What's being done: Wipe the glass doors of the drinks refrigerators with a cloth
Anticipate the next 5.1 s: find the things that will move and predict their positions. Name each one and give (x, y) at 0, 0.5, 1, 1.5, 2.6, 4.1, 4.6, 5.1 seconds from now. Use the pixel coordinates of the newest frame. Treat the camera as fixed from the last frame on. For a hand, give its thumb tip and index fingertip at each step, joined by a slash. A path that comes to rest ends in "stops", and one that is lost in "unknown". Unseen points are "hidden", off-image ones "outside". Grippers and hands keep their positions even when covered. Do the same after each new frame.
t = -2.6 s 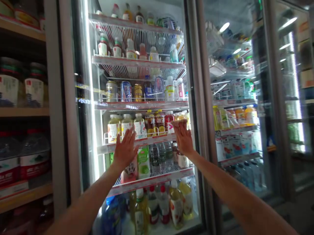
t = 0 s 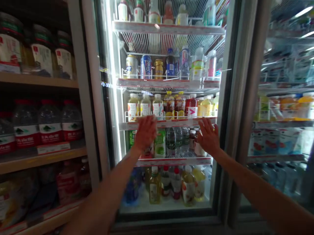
small beige cleaning cloth: (149, 121) (136, 129) (112, 136) (113, 140) (134, 131) (210, 136) (216, 145) (190, 123)
left hand: (154, 131)/(155, 120) (146, 140)/(149, 129) (130, 144)/(127, 133) (129, 147)/(120, 137) (149, 146)/(148, 134) (203, 145)/(213, 139) (211, 151)/(220, 147) (187, 140)/(196, 132)
right hand: (197, 131)/(197, 119) (195, 141)/(198, 129) (189, 147)/(188, 135) (192, 149)/(192, 137) (200, 151)/(202, 139) (222, 152)/(224, 140) (225, 151)/(228, 139) (213, 148)/(214, 135)

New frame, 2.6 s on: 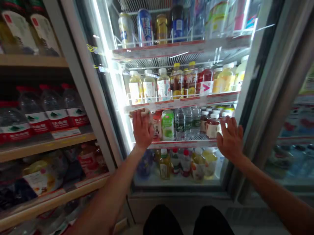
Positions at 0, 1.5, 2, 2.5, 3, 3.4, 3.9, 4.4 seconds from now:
small beige cleaning cloth: (139, 114) (229, 117) (235, 127) (204, 102) (180, 127) (153, 112) (112, 94) (163, 88)
left hand: (156, 129)/(154, 117) (219, 127)/(233, 120) (228, 134)/(241, 129) (199, 122)/(211, 113) (171, 132)/(183, 127) (150, 125)/(159, 116) (131, 106)/(121, 91) (159, 100)/(166, 85)
right hand: (214, 134)/(218, 120) (243, 136)/(248, 121) (248, 134)/(255, 119) (232, 131)/(237, 115) (203, 125)/(199, 110) (197, 121)/(193, 107) (201, 108)/(202, 91) (211, 103)/(211, 86)

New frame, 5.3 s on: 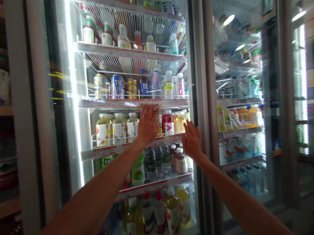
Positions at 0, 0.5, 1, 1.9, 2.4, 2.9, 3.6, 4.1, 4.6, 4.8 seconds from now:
small beige cleaning cloth: (150, 108) (190, 125) (188, 127) (146, 141) (80, 136) (110, 151) (101, 185) (132, 151) (145, 180) (155, 164)
left hand: (157, 125)/(160, 111) (185, 132)/(194, 126) (186, 140)/(193, 133) (139, 150)/(150, 142) (99, 153)/(96, 141) (117, 164)/(115, 153) (79, 199)/(72, 184) (105, 193)/(101, 177) (119, 195)/(120, 178) (123, 194)/(124, 178)
right hand: (184, 135)/(183, 122) (201, 133)/(203, 120) (203, 136)/(205, 124) (165, 143)/(161, 131) (157, 146)/(152, 134) (129, 170)/(116, 159) (109, 190)/(92, 188) (136, 170)/(128, 162) (152, 185)/(142, 181) (160, 182)/(151, 175)

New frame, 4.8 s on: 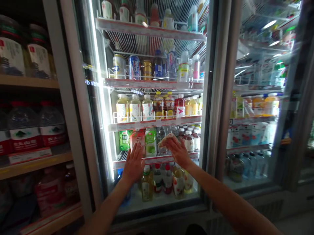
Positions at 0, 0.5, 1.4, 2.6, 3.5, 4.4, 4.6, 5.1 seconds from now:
small beige cleaning cloth: (167, 140) (205, 135) (194, 127) (201, 116) (154, 120) (135, 124) (148, 103) (135, 120)
left hand: (142, 158)/(143, 146) (152, 160)/(154, 147) (150, 156)/(150, 143) (136, 136)/(127, 124) (126, 138)/(116, 126) (117, 140)/(109, 128) (118, 140)/(108, 128) (146, 127)/(138, 116)
right hand: (171, 153)/(164, 147) (196, 142)/(201, 132) (191, 135)/(195, 126) (191, 125)/(196, 115) (155, 129)/(150, 119) (141, 129)/(130, 122) (146, 117)/(142, 105) (144, 128)/(144, 112)

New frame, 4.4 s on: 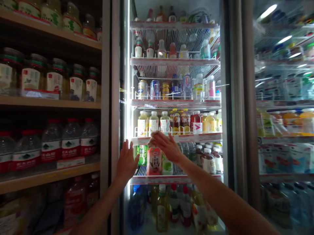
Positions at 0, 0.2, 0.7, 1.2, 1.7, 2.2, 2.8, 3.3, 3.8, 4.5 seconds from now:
small beige cleaning cloth: (156, 138) (168, 119) (155, 134) (165, 110) (168, 106) (152, 96) (217, 113) (218, 100) (163, 73) (175, 82)
left hand: (139, 153)/(132, 141) (139, 153)/(132, 141) (165, 142)/(159, 131) (168, 120)/(167, 109) (169, 114)/(170, 105) (164, 107)/(161, 97) (213, 117)/(224, 111) (214, 109)/(225, 101) (172, 83)/(170, 73) (172, 90)/(172, 82)
right hand: (161, 143)/(152, 137) (166, 132)/(163, 121) (166, 143)/(166, 128) (199, 116)/(202, 106) (210, 114)/(215, 104) (220, 115)/(223, 104) (240, 111)/(246, 97) (244, 107)/(251, 92) (214, 93)/(216, 81) (208, 95)/(210, 85)

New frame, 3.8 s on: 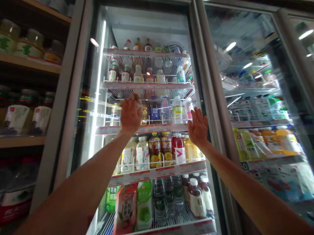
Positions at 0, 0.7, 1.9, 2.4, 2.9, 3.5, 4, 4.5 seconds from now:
small beige cleaning cloth: (133, 101) (148, 109) (184, 127) (154, 118) (106, 117) (135, 151) (113, 146) (119, 137)
left hand: (144, 111)/(142, 100) (145, 117)/(145, 108) (181, 134)/(189, 124) (154, 130)/(158, 117) (120, 126)/(117, 113) (127, 159)/(137, 150) (120, 159)/(122, 146) (128, 153)/(126, 139)
right hand: (190, 121)/(191, 109) (185, 122)/(186, 111) (197, 126)/(197, 113) (179, 129)/(178, 116) (182, 129)/(182, 117) (162, 147)/(159, 135) (164, 152)/(161, 139) (179, 151)/(179, 137)

